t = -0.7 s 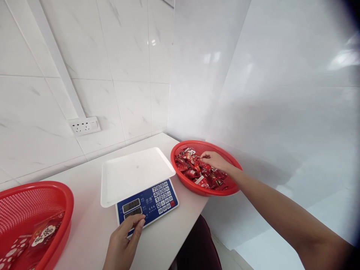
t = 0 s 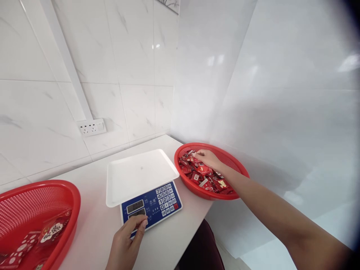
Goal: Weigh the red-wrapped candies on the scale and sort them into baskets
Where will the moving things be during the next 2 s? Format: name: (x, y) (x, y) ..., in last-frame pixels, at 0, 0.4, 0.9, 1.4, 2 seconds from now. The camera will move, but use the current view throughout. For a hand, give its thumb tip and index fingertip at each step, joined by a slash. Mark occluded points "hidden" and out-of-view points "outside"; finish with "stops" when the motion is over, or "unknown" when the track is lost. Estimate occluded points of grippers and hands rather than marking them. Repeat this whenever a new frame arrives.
red candy packet with yellow lettering: hidden hidden (162, 160) (129, 180) (129, 180)
small bunch of red wrapped candies: hidden hidden (181, 170) (147, 171) (152, 167)
right hand: (193, 155)/(194, 157) (186, 164)/(186, 163) (163, 156)/(164, 160) (145, 158)/(147, 160) (150, 155)/(151, 159)

